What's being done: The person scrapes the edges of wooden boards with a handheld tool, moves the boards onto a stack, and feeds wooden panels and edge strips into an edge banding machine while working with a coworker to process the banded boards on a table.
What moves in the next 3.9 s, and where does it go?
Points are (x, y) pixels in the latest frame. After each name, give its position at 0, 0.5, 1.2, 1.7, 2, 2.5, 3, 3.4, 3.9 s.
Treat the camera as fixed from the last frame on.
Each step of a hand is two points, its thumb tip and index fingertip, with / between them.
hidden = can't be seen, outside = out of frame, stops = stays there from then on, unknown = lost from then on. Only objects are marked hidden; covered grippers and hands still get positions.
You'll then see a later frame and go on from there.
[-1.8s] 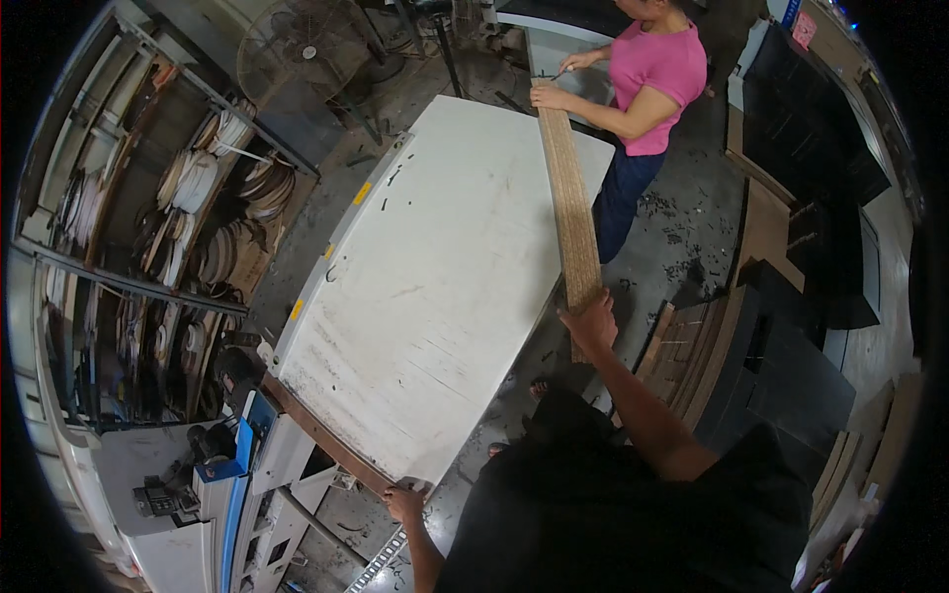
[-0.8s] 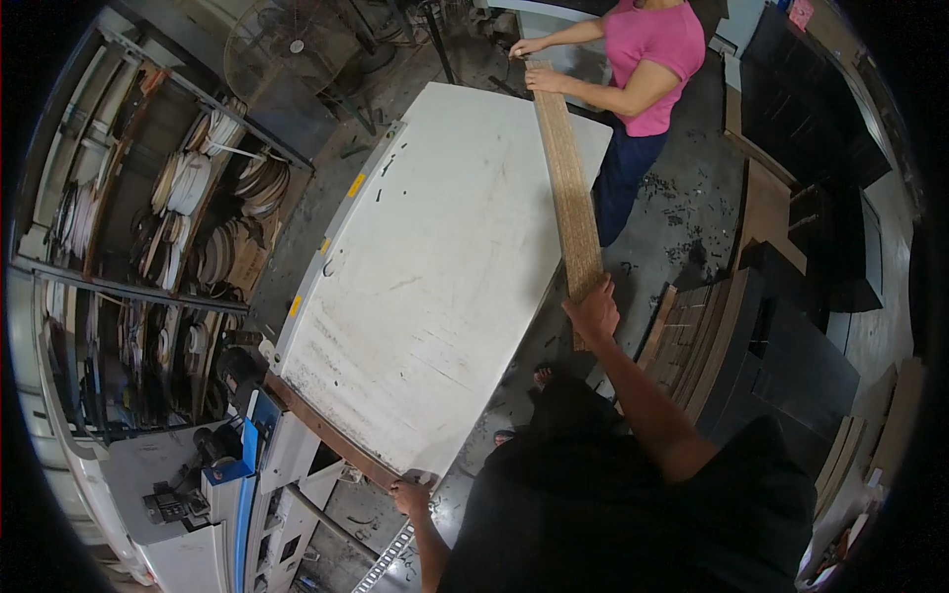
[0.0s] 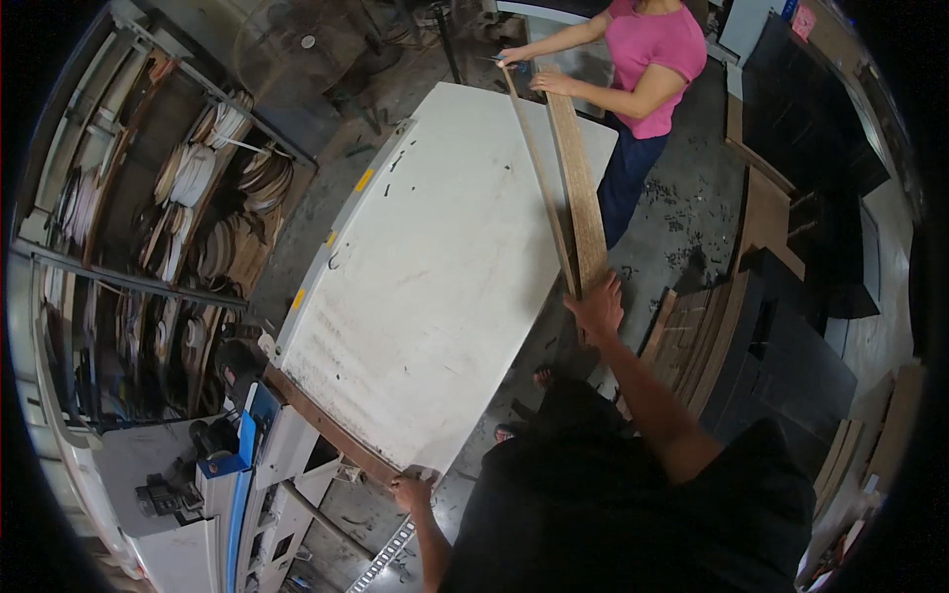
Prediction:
long black laminated board: (543, 185) (515, 197) (482, 327) (448, 446) (434, 557) outside outside outside outside
left hand: (435, 479)/(390, 482) (487, 377)/(476, 372) (489, 481)/(462, 459) (505, 564)/(467, 551) outside outside outside outside outside
right hand: (570, 302)/(614, 274) (546, 312)/(554, 283) (507, 266)/(504, 267) (435, 271)/(420, 281) (318, 412)/(319, 420) (200, 583)/(207, 585) (230, 553)/(235, 552) outside outside

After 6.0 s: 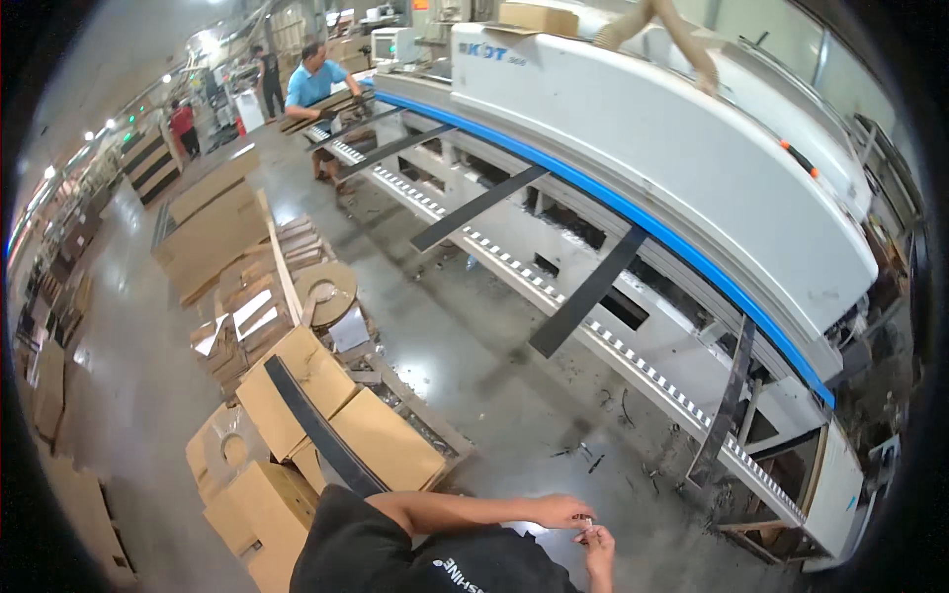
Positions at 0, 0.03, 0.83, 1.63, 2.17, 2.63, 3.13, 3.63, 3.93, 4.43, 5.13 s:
long black laminated board: (727, 408) (727, 408) (727, 408) (727, 408) (727, 408) (739, 429) (749, 454) (793, 474) (810, 476) (820, 487) (811, 490)
long black laminated board: (589, 291) (589, 291) (589, 291) (589, 291) (589, 291) (589, 291) (589, 291) (589, 291) (589, 291) (589, 291) (778, 446)
left hand: (584, 523)/(591, 510) (592, 532)/(598, 521) (541, 510)/(525, 501) (723, 578)/(722, 573) (777, 529)/(777, 522) (785, 480)/(780, 459) (781, 488)/(782, 465) (808, 503)/(805, 484) (814, 501)/(812, 488) (803, 514)/(801, 501) (767, 482)/(768, 462)
right hand: (588, 529)/(581, 534) (595, 532)/(588, 537) outside outside outside outside (779, 591)/outside (790, 570)/(786, 571) (800, 567)/(797, 567) (788, 553)/(784, 553) (780, 546)/(770, 548)

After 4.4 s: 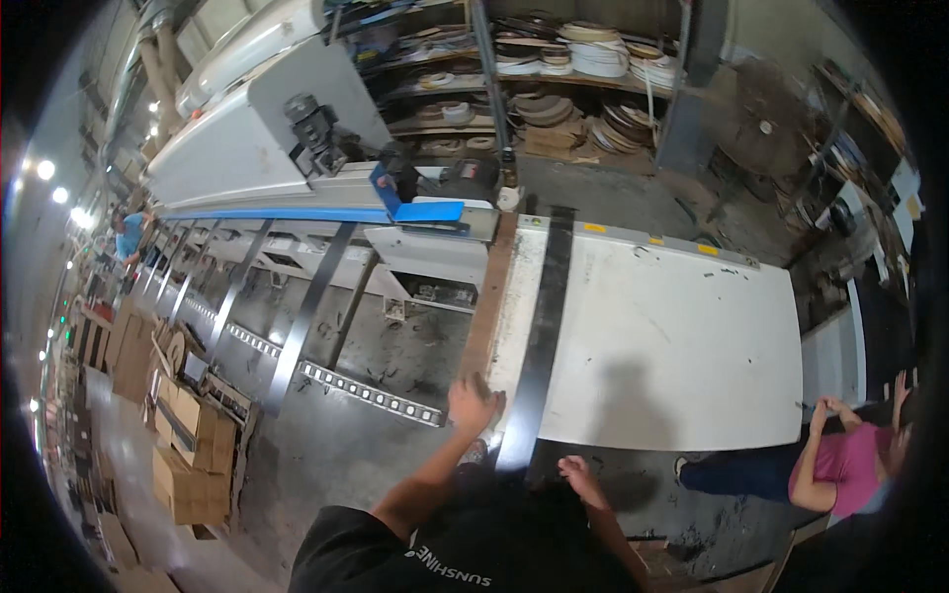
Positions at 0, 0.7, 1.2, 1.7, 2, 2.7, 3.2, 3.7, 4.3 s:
long black laminated board: (305, 314) (340, 312) (422, 325) (515, 326) (498, 316) (389, 413) (307, 349) (241, 421) (189, 360)
long black laminated board: (234, 289) (234, 289) (234, 289) (234, 289) (234, 289) (234, 289) (234, 289) (234, 289) (386, 337)
left hand: (498, 395)/(471, 374) (352, 361)/(326, 339) (433, 377)/(405, 356) (505, 387)/(476, 361) (449, 427)/(424, 397) (410, 491)/(381, 474) (356, 497)/(317, 471) (311, 530)/(284, 522) (239, 449)/(222, 446)
right hand: (562, 460)/(562, 458) (529, 447)/(535, 449) (532, 446)/(534, 451) (534, 446)/(536, 450) (563, 398)/(562, 391) (388, 436)/(396, 436) (327, 403)/(339, 400) (322, 404)/(333, 379) (366, 360)/(403, 342)

